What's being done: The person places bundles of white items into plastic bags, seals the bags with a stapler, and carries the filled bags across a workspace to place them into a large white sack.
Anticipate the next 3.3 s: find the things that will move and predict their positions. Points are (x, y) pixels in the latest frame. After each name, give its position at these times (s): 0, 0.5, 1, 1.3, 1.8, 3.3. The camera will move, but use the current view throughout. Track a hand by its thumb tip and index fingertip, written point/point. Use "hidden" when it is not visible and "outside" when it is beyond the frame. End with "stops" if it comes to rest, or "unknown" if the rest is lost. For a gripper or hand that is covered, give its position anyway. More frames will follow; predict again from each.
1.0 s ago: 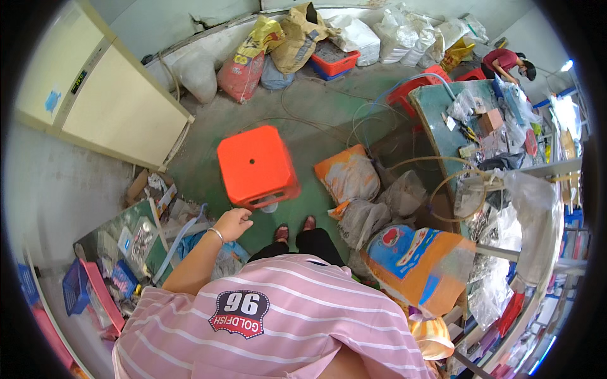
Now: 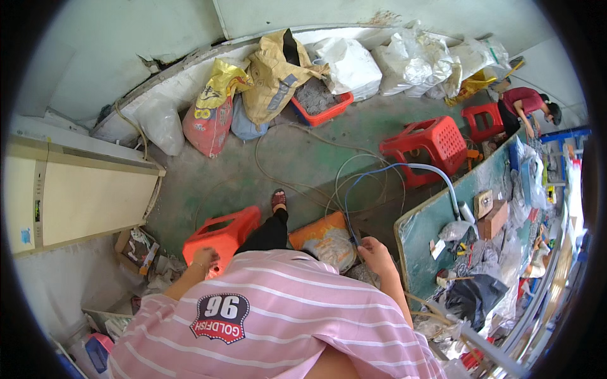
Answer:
left hand: (214, 249)/(216, 248) (221, 173)/(221, 173) (260, 152)/(257, 155) (301, 108)/(299, 108) (340, 64)/(334, 67) (335, 65)/(332, 77)
right hand: (361, 249)/(364, 241) (387, 179)/(388, 176) (361, 83)/(360, 82) (330, 73)/(328, 72) (353, 81)/(356, 77) (345, 67)/(344, 75)

